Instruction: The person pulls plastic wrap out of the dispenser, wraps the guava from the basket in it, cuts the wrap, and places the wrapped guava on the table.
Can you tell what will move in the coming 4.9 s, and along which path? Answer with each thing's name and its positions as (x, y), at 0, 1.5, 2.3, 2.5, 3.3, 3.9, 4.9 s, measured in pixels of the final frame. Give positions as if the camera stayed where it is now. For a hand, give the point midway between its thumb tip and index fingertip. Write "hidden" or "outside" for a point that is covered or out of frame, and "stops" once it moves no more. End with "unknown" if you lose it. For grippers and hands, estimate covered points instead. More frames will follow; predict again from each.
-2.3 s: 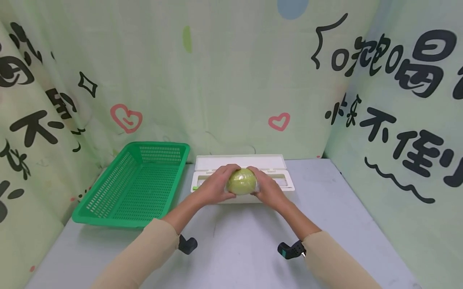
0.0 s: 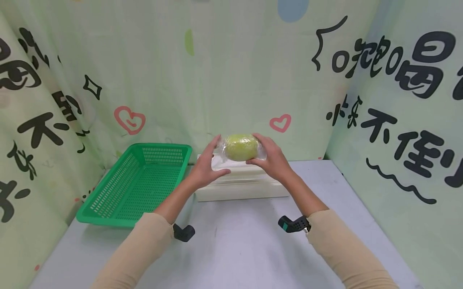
green guava in plastic wrap: (241, 148) (242, 139) (242, 156) (243, 160) (242, 178) (241, 194) (241, 207)
left hand: (232, 153) (232, 145) (243, 156) (243, 158) (242, 167) (242, 186) (242, 206)
right hand: (255, 149) (258, 139) (256, 149) (253, 158) (252, 179) (251, 193) (252, 202)

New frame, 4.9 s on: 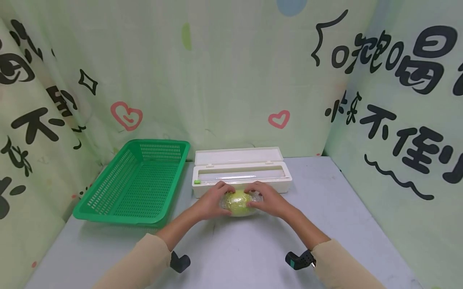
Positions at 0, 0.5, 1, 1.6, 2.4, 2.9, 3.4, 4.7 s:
small green slide cutter: (198, 182) (198, 182) (198, 182) (198, 182) (199, 182) (200, 182) (209, 182) (217, 181)
left hand: (240, 202) (242, 201) (234, 191) (217, 179) (206, 179) (207, 180) (216, 180) (223, 180)
right hand: (250, 198) (251, 193) (251, 187) (249, 184) (254, 180) stops

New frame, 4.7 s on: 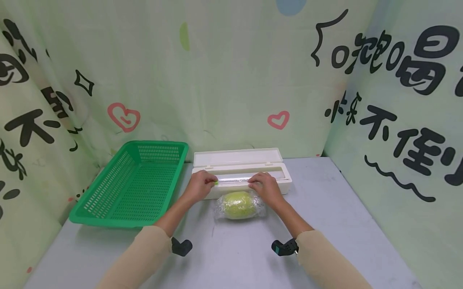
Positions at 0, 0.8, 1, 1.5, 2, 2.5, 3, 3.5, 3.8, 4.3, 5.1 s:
small green slide cutter: (216, 183) (218, 182) (220, 182) (245, 182) (244, 181) hidden hidden hidden hidden hidden (288, 179)
left hand: (223, 181) (225, 181) (228, 181) (252, 180) (242, 182) (234, 183) stops
right hand: (254, 183) (254, 182) (254, 182) (255, 182) (254, 180) (246, 180) (247, 180) (249, 180) (274, 179) (286, 177) (293, 178)

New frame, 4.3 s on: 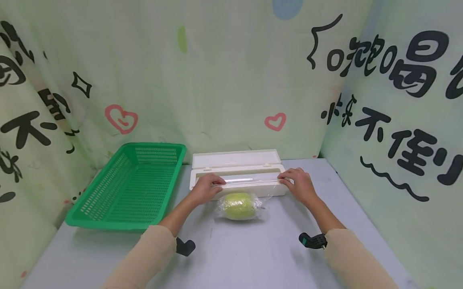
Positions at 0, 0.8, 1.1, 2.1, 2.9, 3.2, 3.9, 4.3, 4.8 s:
green guava in plastic wrap: (239, 206) (239, 206) (239, 206) (239, 206) (239, 206) (242, 213) (247, 205) (252, 200) (252, 201)
left hand: (230, 185) (230, 185) (229, 186) (222, 202) (234, 200) (241, 206) (237, 200) (239, 194) (240, 197)
right hand: (283, 179) (291, 179) (282, 180) (289, 201) (269, 201) (253, 206) (256, 203) (263, 197) (261, 196)

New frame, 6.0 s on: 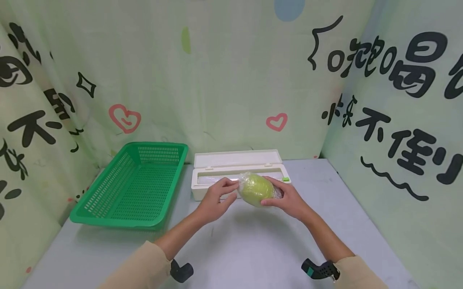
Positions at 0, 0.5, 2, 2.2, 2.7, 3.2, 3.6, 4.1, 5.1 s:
green guava in plastic wrap: (257, 190) (261, 190) (261, 194) (260, 194) (252, 188) (243, 191) (242, 193) (245, 195) (241, 183)
left hand: (245, 187) (249, 182) (251, 188) (249, 188) (251, 182) (244, 170) (242, 173) (254, 190) (248, 180)
right hand: (266, 188) (269, 189) (270, 191) (269, 190) (262, 188) (250, 190) (247, 190) (250, 193) (258, 185)

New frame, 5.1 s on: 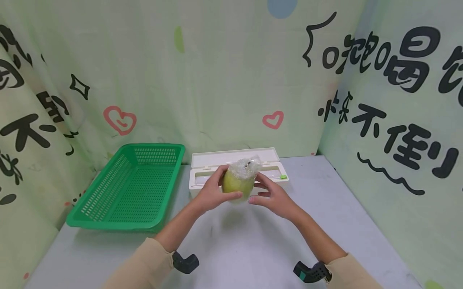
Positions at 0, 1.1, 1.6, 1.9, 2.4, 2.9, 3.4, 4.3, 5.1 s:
green guava in plastic wrap: (239, 182) (248, 197) (253, 192) (252, 193) (253, 190) (256, 187) (258, 187) (259, 192) (261, 197)
left hand: (245, 179) (246, 188) (249, 184) (248, 185) (248, 183) (247, 179) (248, 177) (245, 188) (248, 195)
right hand: (255, 184) (256, 191) (258, 191) (257, 191) (257, 189) (260, 188) (263, 185) (264, 189) (266, 189)

